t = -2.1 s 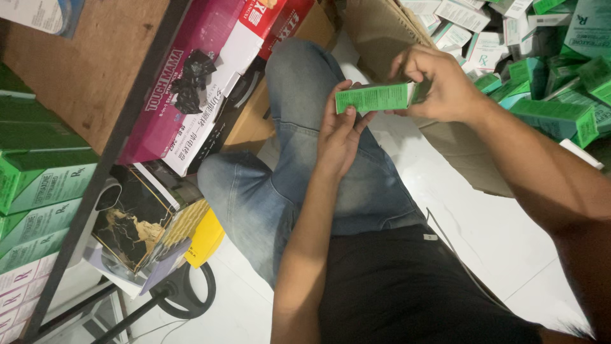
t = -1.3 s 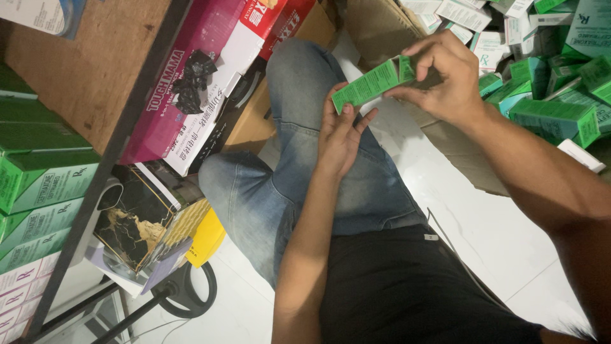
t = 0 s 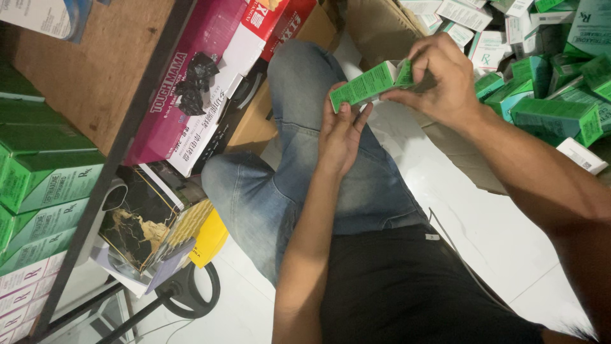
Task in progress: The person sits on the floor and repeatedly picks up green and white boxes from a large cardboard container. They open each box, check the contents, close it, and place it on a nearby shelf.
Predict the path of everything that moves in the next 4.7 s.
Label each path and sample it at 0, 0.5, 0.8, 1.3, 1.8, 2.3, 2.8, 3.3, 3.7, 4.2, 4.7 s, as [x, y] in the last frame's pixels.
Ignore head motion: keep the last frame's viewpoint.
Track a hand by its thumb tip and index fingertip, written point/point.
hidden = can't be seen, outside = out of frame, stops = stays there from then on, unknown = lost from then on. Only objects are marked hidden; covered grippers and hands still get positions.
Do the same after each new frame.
green ceftriaxone medicine box: [367, 85] [365, 86] [370, 92] [366, 92] [366, 90] [366, 105] [370, 101] [363, 89] [368, 94] [355, 105] [342, 108]
left hand: [344, 102]/[344, 82] [345, 106]/[341, 85] [349, 110]/[340, 88] [347, 105]/[345, 85] [343, 100]/[345, 85] [326, 102]/[348, 90] [347, 110]/[361, 106] [350, 112]/[336, 87] [358, 115]/[336, 84] [340, 121]/[323, 96] [321, 118]/[314, 98]
right hand: [387, 95]/[421, 79] [407, 78]/[439, 65] [414, 80]/[413, 79] [410, 96]/[404, 78] [408, 94]/[396, 67] [417, 130]/[382, 67] [402, 122]/[388, 72] [401, 100]/[400, 68] [407, 96]/[391, 76] [425, 54]/[418, 60] [437, 40]/[427, 48]

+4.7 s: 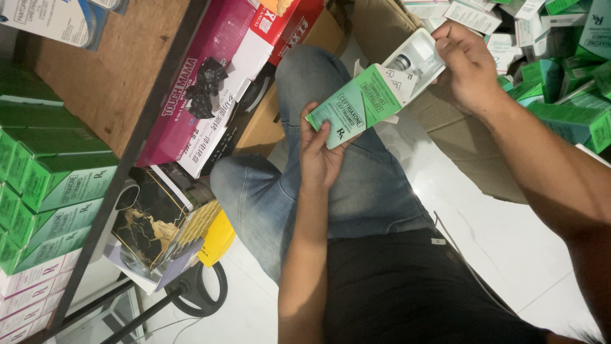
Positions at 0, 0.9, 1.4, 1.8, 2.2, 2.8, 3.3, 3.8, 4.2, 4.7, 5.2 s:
green ceftriaxone medicine box: [346, 112] [349, 107] [358, 105] [357, 106] [357, 105] [354, 102] [364, 106] [376, 115] [377, 115] [374, 116] [370, 113]
left hand: [325, 122]/[318, 103] [332, 119]/[321, 98] [337, 119]/[328, 95] [339, 121]/[331, 99] [338, 120]/[332, 98] [340, 117]/[327, 98] [358, 131]/[341, 103] [363, 140]/[362, 129] [391, 155]/[368, 127] [384, 146]/[366, 126] [384, 141]/[360, 125]
right hand: [440, 42]/[430, 50] [407, 105]/[382, 94] [402, 107]/[388, 88] [401, 109]/[381, 62] [402, 111]/[387, 85] [403, 87]/[381, 78] [399, 86]/[384, 81] [400, 85]/[385, 76] [400, 89]/[388, 78] [394, 98]/[388, 88] [391, 98]/[384, 84]

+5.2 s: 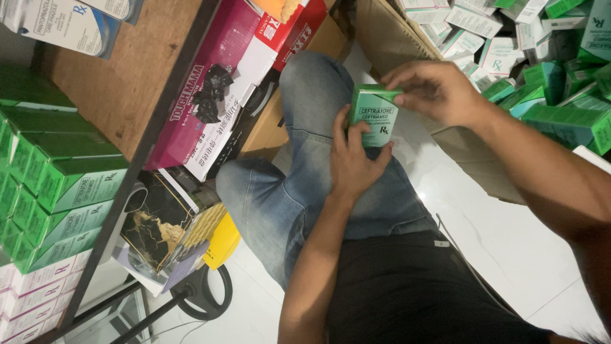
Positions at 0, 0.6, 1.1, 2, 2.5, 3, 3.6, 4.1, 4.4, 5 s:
green ceftriaxone medicine box: [375, 116] [371, 117] [377, 125] [388, 133] [382, 137] [384, 129] [380, 129] [303, 120] [134, 175] outside
left hand: [390, 144]/[365, 127] [371, 150]/[353, 119] [339, 139]/[350, 122] [397, 157]/[360, 104] [376, 135]/[355, 110] [389, 152]/[353, 100] [385, 148]/[352, 100] [324, 134]/[270, 114] [177, 180]/[100, 184] outside
right hand: [397, 100]/[390, 87] [406, 94]/[387, 69] [393, 118]/[387, 96] [392, 121]/[388, 106] [395, 147]/[373, 102] [391, 133]/[380, 98] [398, 148]/[374, 90] [331, 129]/[309, 84] [165, 173]/[120, 145] outside

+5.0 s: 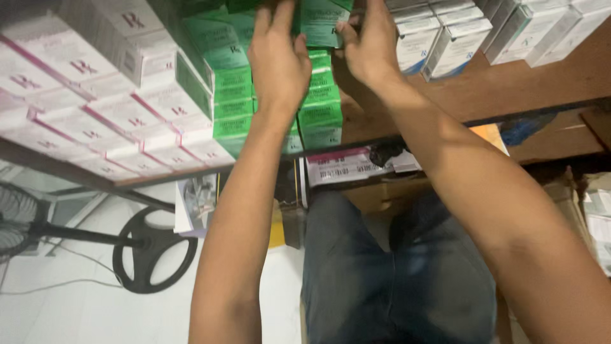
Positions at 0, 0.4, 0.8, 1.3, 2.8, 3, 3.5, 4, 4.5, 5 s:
green ceftriaxone medicine box: hidden hidden hidden hidden [512, 271] [510, 267] [511, 251] [506, 271] [490, 276] [481, 273]
left hand: [296, 39]/outside [290, 48]/[290, 12] [405, 229]/[429, 207] [562, 322]/[572, 283] [494, 283]/[510, 267] [487, 280]/[526, 271] [502, 279]/[488, 246] [508, 292]/[490, 237] [476, 267]/[467, 248] [466, 262]/[462, 245]
right hand: [344, 30]/[357, 6] [331, 43]/[345, 1] [429, 260]/[422, 232] outside [533, 288]/[531, 259] [528, 279]/[530, 248] [510, 283]/[538, 264] [538, 274]/[526, 246] [523, 271]/[522, 268] [516, 268]/[507, 259]

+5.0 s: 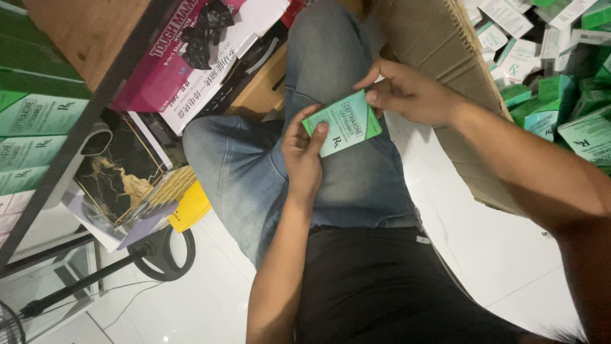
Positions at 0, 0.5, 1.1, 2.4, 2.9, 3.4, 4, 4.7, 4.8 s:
green ceftriaxone medicine box: [343, 124] [343, 121] [327, 124] [329, 124] [325, 121] [325, 106] [308, 106] [320, 127] [326, 122]
left hand: [323, 124]/[316, 106] [328, 125]/[317, 107] [308, 123]/[306, 107] [295, 121]/[297, 111] [275, 136]/[302, 102] [311, 122]/[301, 106] [291, 119]/[284, 98] [300, 140]/[288, 102] [324, 144]/[296, 100]
right hand: [367, 96]/[359, 88] [379, 119]/[363, 83] [386, 100]/[366, 106] [363, 128]/[352, 120] [367, 128]/[359, 112] [368, 107]/[373, 97] [375, 86]/[375, 93] [371, 130]/[354, 128] [373, 119]/[357, 108]

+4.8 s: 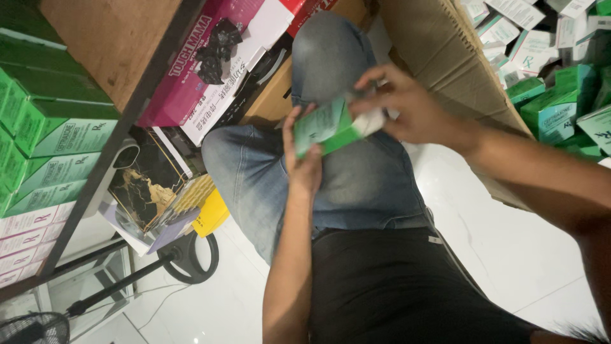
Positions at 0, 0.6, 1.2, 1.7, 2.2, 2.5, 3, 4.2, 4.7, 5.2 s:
green ceftriaxone medicine box: [327, 129] [341, 118] [342, 117] [345, 122] [350, 122] [350, 122] [303, 131] outside outside hidden
left hand: [325, 149]/[300, 110] [354, 140]/[313, 111] [355, 139]/[313, 112] [354, 140]/[317, 116] [351, 143]/[321, 116] [353, 142]/[322, 116] [338, 131]/[276, 131] outside outside [288, 59]/[297, 7]
right hand: [372, 124]/[354, 114] [378, 89]/[367, 53] [367, 102]/[360, 81] [368, 103]/[359, 89] [372, 95]/[379, 96] [372, 96]/[378, 95] [329, 119]/[312, 100] outside outside [408, 91]/[401, 82]

